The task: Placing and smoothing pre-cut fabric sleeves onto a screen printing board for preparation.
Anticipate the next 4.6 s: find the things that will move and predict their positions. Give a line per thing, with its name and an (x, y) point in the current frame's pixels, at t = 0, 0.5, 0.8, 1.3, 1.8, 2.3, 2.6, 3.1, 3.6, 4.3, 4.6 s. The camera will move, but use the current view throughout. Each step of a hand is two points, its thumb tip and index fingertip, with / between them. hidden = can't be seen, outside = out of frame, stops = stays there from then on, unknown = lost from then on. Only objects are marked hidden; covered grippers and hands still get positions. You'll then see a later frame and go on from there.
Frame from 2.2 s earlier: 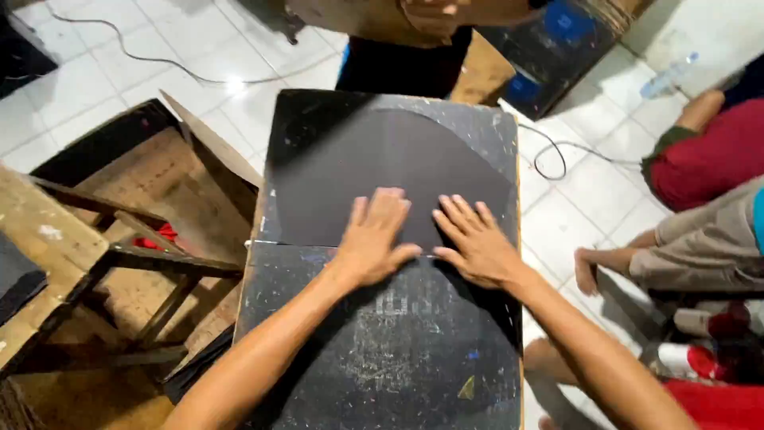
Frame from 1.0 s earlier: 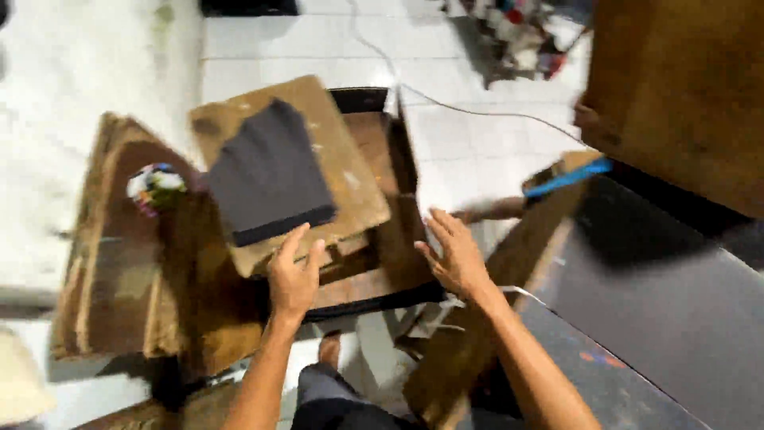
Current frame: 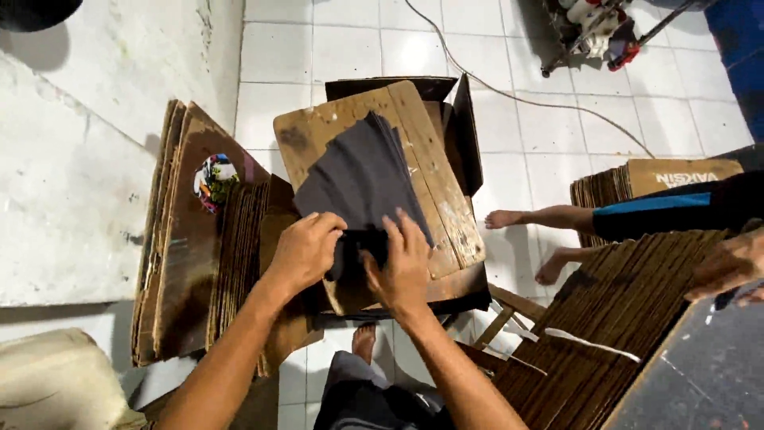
dark grey fabric sleeve: (358, 189) (374, 190) (460, 172) outside outside outside outside outside outside outside outside
left hand: (336, 231)/(341, 232) (284, 129)/(318, 144) (383, 83)/(395, 90) outside outside outside (758, 299)/(749, 284) (719, 329)/(721, 313) (699, 373)/(702, 365) (686, 389)/(688, 381) (745, 329)/(737, 302)
right hand: (367, 248)/(385, 218) (440, 194)/(446, 177) (627, 207)/(643, 200) outside outside outside outside outside outside outside outside

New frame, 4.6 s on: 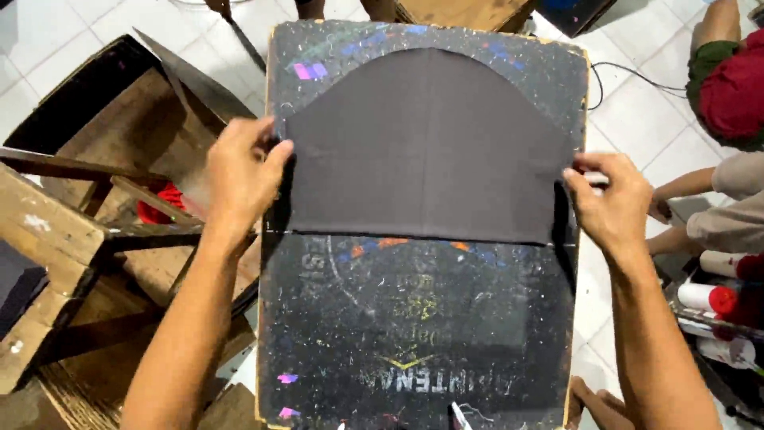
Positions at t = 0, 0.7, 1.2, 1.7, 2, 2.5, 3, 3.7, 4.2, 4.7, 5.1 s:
left hand: (287, 142)/(274, 117) (290, 137)/(284, 134) (285, 130)/(280, 129) (452, 307)/(446, 238) (381, 267)/(375, 221) (462, 76)/(463, 57) (448, 67)/(453, 64) (474, 104)/(469, 85) (478, 264)/(453, 204) (339, 165)/(284, 127) (270, 163)/(205, 120)
right hand: (570, 170)/(574, 157) (564, 156)/(573, 147) (568, 152)/(571, 155) (462, 276)/(462, 228) (463, 263)/(470, 216) (566, 155)/(567, 150) (569, 150)/(578, 147) (561, 167)/(575, 154) (436, 286)/(446, 236) (474, 240)/(501, 190) (499, 170)/(511, 126)

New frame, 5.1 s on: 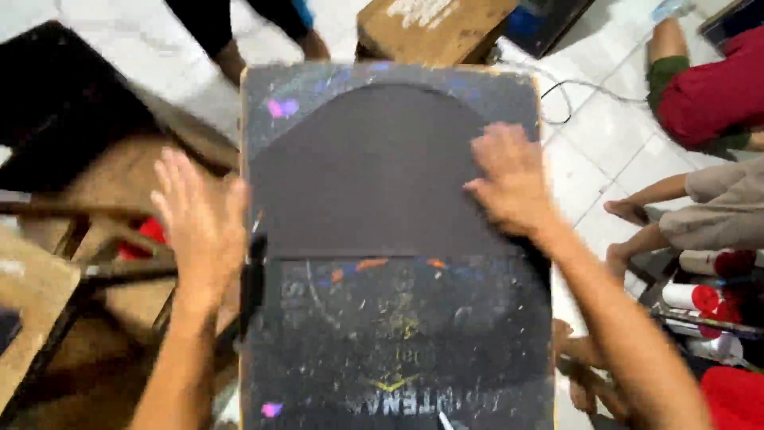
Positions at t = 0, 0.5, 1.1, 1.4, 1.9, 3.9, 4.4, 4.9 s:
dark grey fabric sleeve: (7, 328) (7, 328) (7, 328) (7, 328) (7, 328) (7, 328) (7, 328) outside
left hand: (244, 189)/(179, 152) (370, 262)/(323, 219) (388, 183)/(342, 141) (352, 179)/(299, 137) (482, 197)/(435, 140) outside outside outside
right hand: (470, 184)/(476, 142) (434, 226)/(442, 173) (388, 165)/(375, 120) (399, 148)/(402, 100) (492, 182)/(518, 139) unknown

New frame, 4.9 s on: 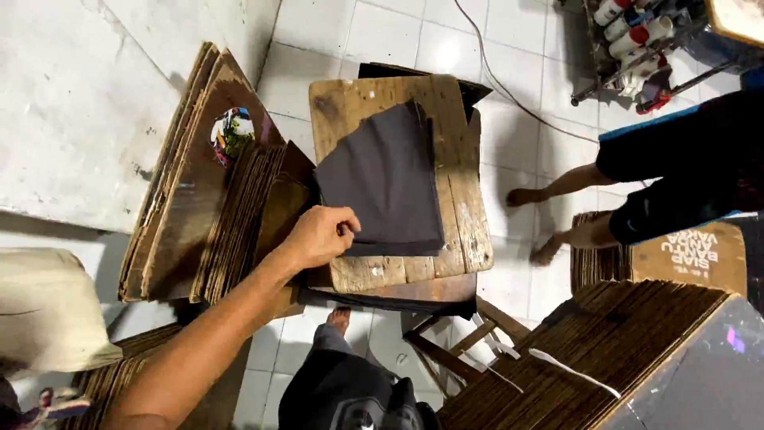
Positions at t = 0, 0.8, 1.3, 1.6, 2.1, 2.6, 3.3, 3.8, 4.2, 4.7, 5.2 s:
dark grey fabric sleeve: (382, 185) (382, 163) (387, 173) (396, 134) (553, 321) outside outside outside (756, 391) (748, 408) (747, 410)
left hand: (347, 237)/(354, 233) (337, 200)/(353, 211) (355, 123)/(365, 123) (307, 35)/(317, 12) (465, 243)/(473, 223) outside outside outside (733, 365)/(740, 349) (730, 396)/(723, 380) (695, 396)/(712, 383)

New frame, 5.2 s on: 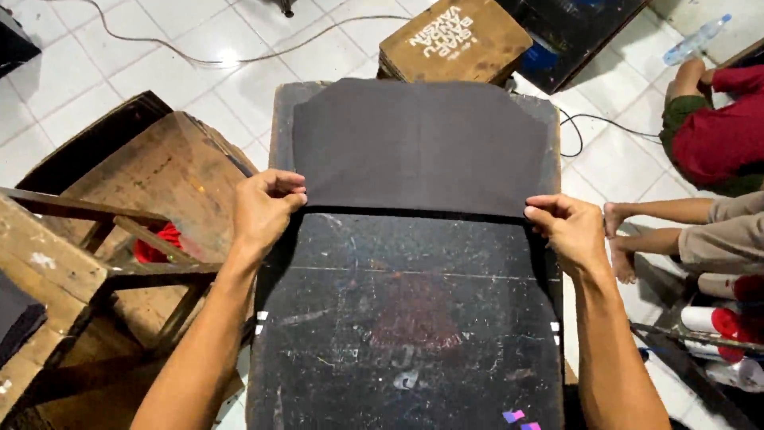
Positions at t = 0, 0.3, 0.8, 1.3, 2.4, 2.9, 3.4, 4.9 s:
dark grey fabric sleeve: (418, 149) (418, 163) (419, 185) (419, 193) (421, 193) (420, 193) (417, 194) (409, 196)
left hand: (305, 202)/(303, 180) (301, 226)/(303, 208) (298, 253)/(302, 237) (298, 260)/(303, 246) (312, 168)/(293, 173) (294, 178)/(289, 177) (290, 174)/(282, 175) (417, 255)/(384, 203)
right hand: (527, 212)/(531, 201) (530, 238)/(534, 225) (530, 265)/(533, 254) (532, 274)/(532, 263) (537, 189)/(555, 185) (548, 187)/(552, 184) (571, 181)/(578, 174) (462, 325)/(462, 274)

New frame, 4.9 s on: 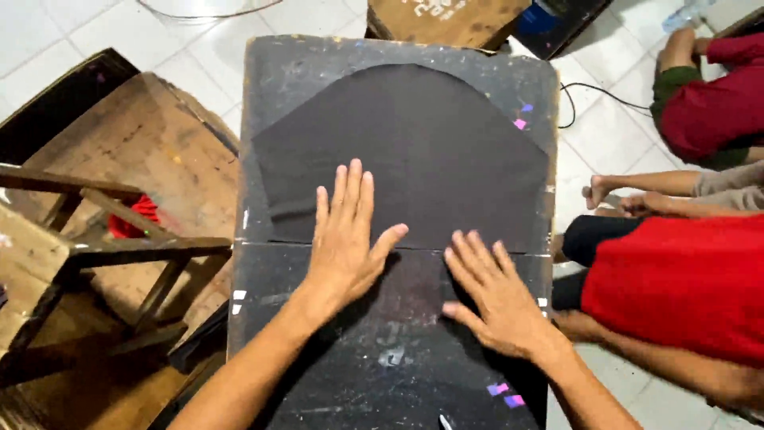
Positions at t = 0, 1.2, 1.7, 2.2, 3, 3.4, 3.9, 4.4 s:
left hand: (404, 230)/(368, 174) (416, 183)/(379, 137) (361, 165)/(307, 119) (369, 202)/(315, 151) (368, 160)/(328, 111) (423, 184)/(376, 131) (352, 168)/(290, 127) (358, 185)/(297, 144)
right hand: (450, 301)/(450, 249) (390, 167)/(378, 126) (473, 175)/(475, 124) (432, 284)/(414, 230) (425, 160)/(430, 111) (458, 171)/(474, 123) (390, 210)/(403, 154) (474, 248)/(495, 205)

